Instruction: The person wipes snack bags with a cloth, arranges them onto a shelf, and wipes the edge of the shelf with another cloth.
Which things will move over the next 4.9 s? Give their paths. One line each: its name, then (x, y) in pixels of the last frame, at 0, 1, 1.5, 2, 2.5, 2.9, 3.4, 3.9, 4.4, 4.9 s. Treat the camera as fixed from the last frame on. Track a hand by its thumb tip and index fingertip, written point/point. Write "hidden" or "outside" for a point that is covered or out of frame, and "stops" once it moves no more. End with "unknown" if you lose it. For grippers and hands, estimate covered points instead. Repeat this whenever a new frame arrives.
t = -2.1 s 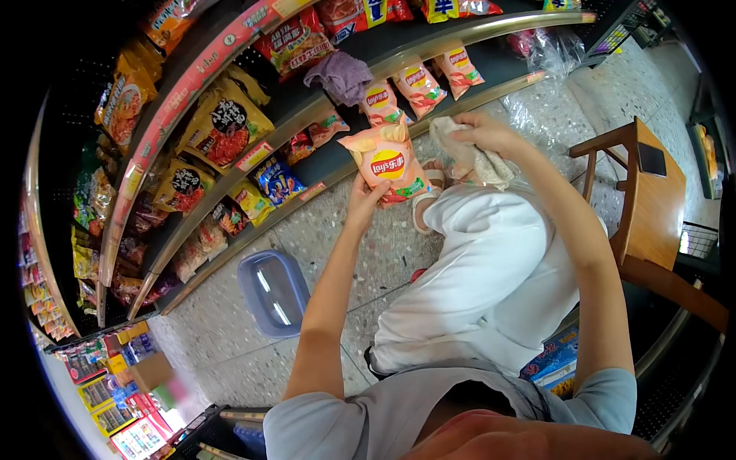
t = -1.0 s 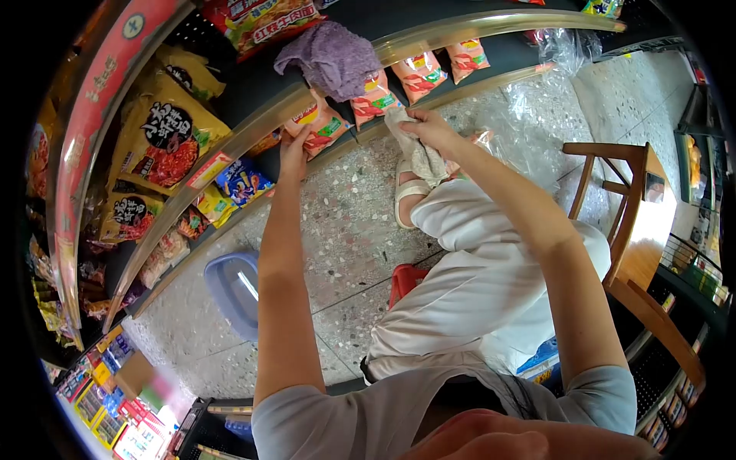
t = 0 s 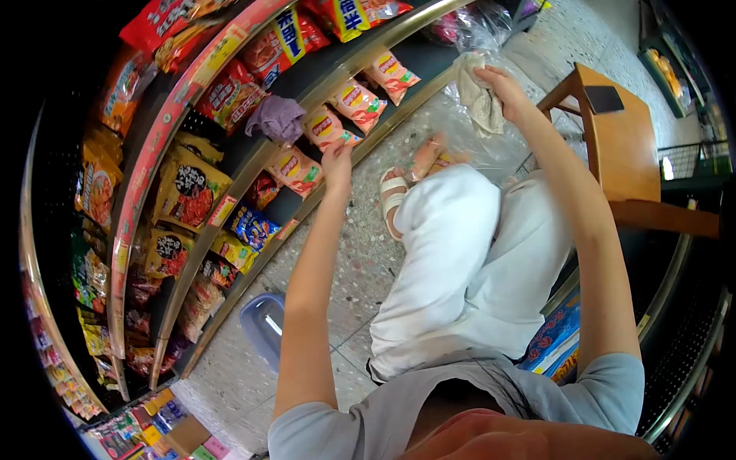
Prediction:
pink Lay's chip bag: hidden (519, 127) (512, 120) (503, 125) (541, 87) (562, 75) (581, 81) (532, 38) (576, 56) (581, 58)
off-white wiping cloth: (478, 94) (558, 96) (546, 97) (544, 97) (546, 85) (550, 94) (526, 50) (483, 69) (532, 41) (539, 43)
large clear plastic bag: (466, 136) (484, 149) (494, 143) (486, 151) (478, 156) (470, 169) stops
left hand: (347, 143)/(344, 137) (488, 121)/(484, 117) (478, 149)/(472, 147) (474, 153)/(467, 139) (487, 99)/(475, 77) (488, 55)/(477, 44) (516, 81)/(500, 62) (453, 44)/(473, 50) (500, 79)/(483, 50) (512, 88)/(492, 53)
right hand: (476, 69)/(472, 70) (560, 106)/(563, 98) (549, 104)/(549, 98) (546, 105)/(548, 97) (547, 94)/(551, 86) (555, 73)/(559, 65) (527, 73)/(533, 54) (491, 99)/(482, 74) (547, 64)/(541, 45) (553, 72)/(551, 49)

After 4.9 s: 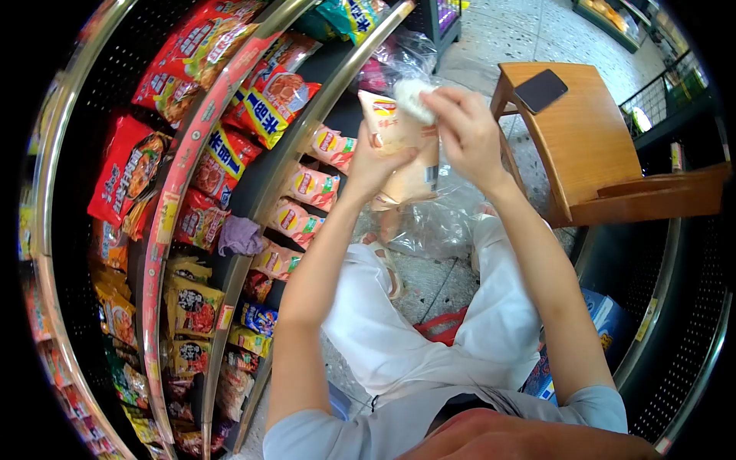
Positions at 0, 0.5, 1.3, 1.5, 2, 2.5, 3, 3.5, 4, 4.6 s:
pink Lay's chip bag: (403, 149) (372, 207) (374, 191) (379, 180) (360, 170) (347, 164) (361, 164) (364, 178) (345, 170) (335, 177)
off-white wiping cloth: (414, 99) (387, 137) (426, 142) (434, 143) (452, 145) (440, 132) (379, 133) (428, 91) (432, 124) (376, 135)
left hand: (416, 152)/(388, 119) (425, 164)/(404, 126) (421, 158)/(396, 116) (414, 145)/(371, 104) (393, 137)/(385, 125) (414, 141)/(366, 113) (418, 144)/(384, 116) (420, 155)/(392, 124) (394, 140)/(371, 121) (384, 136)/(372, 120)
right hand: (443, 122)/(427, 100) (411, 154)/(390, 138) (453, 117)/(434, 113) (453, 111)/(435, 103) (439, 105)/(448, 87) (434, 111)/(434, 91) (407, 146)/(380, 139) (449, 101)/(432, 83) (445, 112)/(432, 90) (407, 145)/(380, 130)

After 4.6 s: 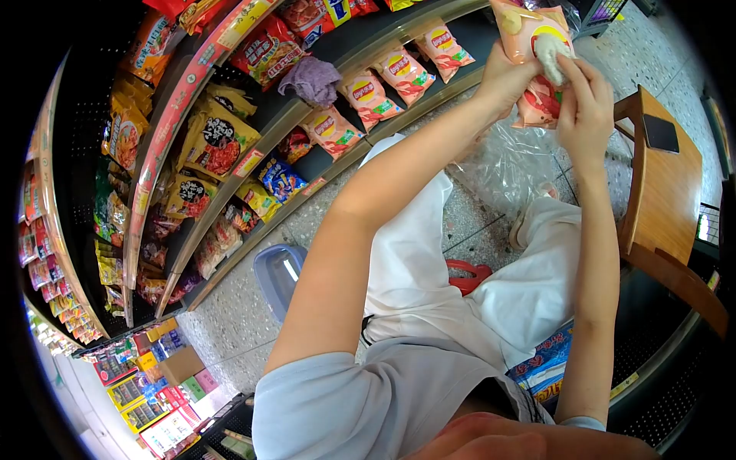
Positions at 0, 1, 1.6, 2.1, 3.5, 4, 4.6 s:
pink Lay's chip bag: (532, 60) (534, 71) (505, 42) (528, 50) (509, 38) (503, 78) (512, 65)
off-white wiping cloth: (551, 58) (558, 57) (502, 121) (593, 79) (539, 154) (577, 126) (546, 89)
large clear plastic bag: (509, 164) (509, 164) (509, 164) (509, 164) (537, 157) (554, 151) (540, 123)
left hand: (551, 63)/(544, 43) (540, 54)/(544, 53) (497, 24)/(501, 23) (517, 36)/(515, 27) (458, 5)/(488, 11) (475, 36)/(497, 53) (492, 36)/(508, 51)
right hand: (571, 87)/(562, 57) (566, 86)/(559, 59) (528, 149)/(511, 134) (608, 110)/(605, 85) (558, 166)/(541, 154) (596, 140)/(583, 125) (556, 103)/(547, 93)

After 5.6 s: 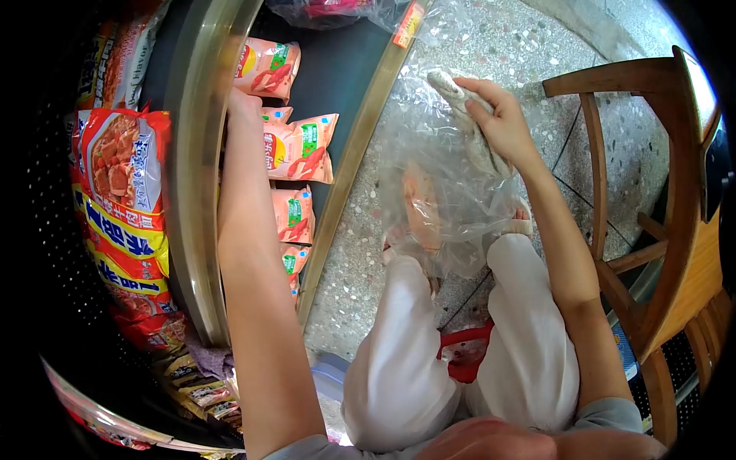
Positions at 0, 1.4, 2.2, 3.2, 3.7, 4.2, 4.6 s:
pink Lay's chip bag: (421, 207) (419, 205) (424, 158) (409, 108) (407, 118) (410, 118) (417, 113)
off-white wiping cloth: (466, 115) (464, 226) (473, 156) (508, 134) (506, 149) (485, 166) (473, 150)
large clear plastic bag: (443, 184) (447, 195) (458, 150) (472, 179) stops
left hand: (210, 63)/(224, 51) (433, 184)/(407, 184) (420, 174)/(414, 143) (391, 141)/(370, 117) (393, 162)/(404, 126) (426, 162)/(424, 151) (413, 132)/(396, 96)
right hand: (471, 103)/(458, 83) (469, 233)/(450, 229) (485, 167)/(474, 144) (517, 110)/(510, 92) (504, 124)/(497, 102) (480, 161)/(473, 144) (476, 151)/(466, 125)

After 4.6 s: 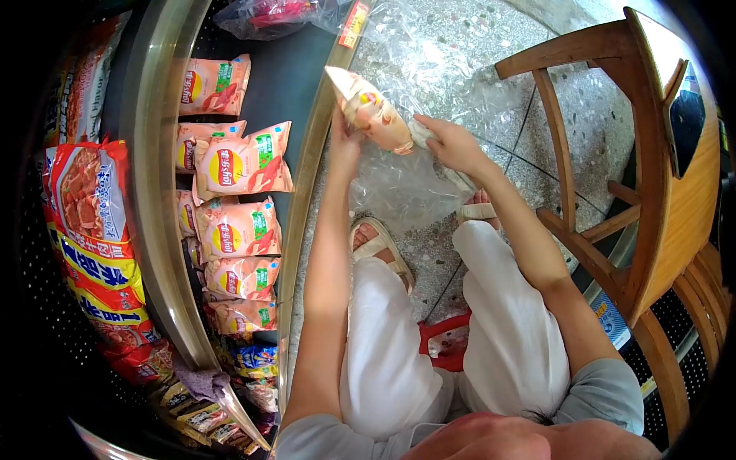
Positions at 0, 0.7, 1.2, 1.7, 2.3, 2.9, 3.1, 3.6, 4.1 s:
pink Lay's chip bag: (370, 112) (428, 131) (406, 140) (371, 136) (383, 145) (391, 142) (394, 130) (395, 181) outside
off-white wiping cloth: (428, 140) (452, 155) (473, 168) (388, 99) (396, 94) (388, 126) (369, 165) (373, 127) hidden
left hand: (366, 130)/(347, 97) (411, 146)/(405, 116) (405, 160)/(392, 124) (385, 138)/(370, 118) (403, 152)/(375, 124) (406, 153)/(379, 125) (409, 165)/(390, 132) (414, 186)/(377, 147) outside
right hand: (431, 141)/(418, 116) (448, 149)/(440, 134) (452, 132)/(435, 120) (422, 136)/(407, 104) (422, 128)/(398, 106) (425, 158)/(403, 136) (394, 196)/(368, 187) (426, 148)/(383, 134) unknown

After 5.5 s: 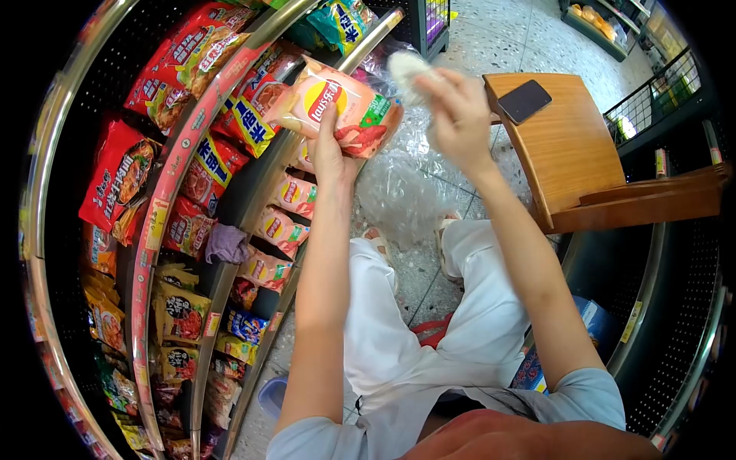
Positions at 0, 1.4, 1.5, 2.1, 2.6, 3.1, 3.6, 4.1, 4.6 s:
pink Lay's chip bag: (337, 109) (368, 106) (373, 101) (368, 96) (366, 97) (395, 97) (402, 126) (362, 107) (378, 130)
off-white wiping cloth: (409, 77) (423, 156) (425, 156) (414, 125) (402, 122) (371, 124) (475, 68) (361, 152) (410, 84)
left hand: (333, 104)/(336, 99) (340, 102)/(360, 92) (341, 103)/(358, 92) (334, 106)/(355, 98) (390, 135)/(361, 100) (400, 144)/(389, 112) (399, 163)/(387, 120) (356, 137)/(362, 122) (371, 162)/(371, 128)
right hand: (437, 100)/(421, 80) (413, 104)/(404, 88) (415, 104)/(406, 87) (417, 112)/(402, 91) (412, 120)/(392, 103) (390, 153)/(372, 137) (490, 81)/(481, 62) (382, 168)/(361, 166) (434, 108)/(412, 89)

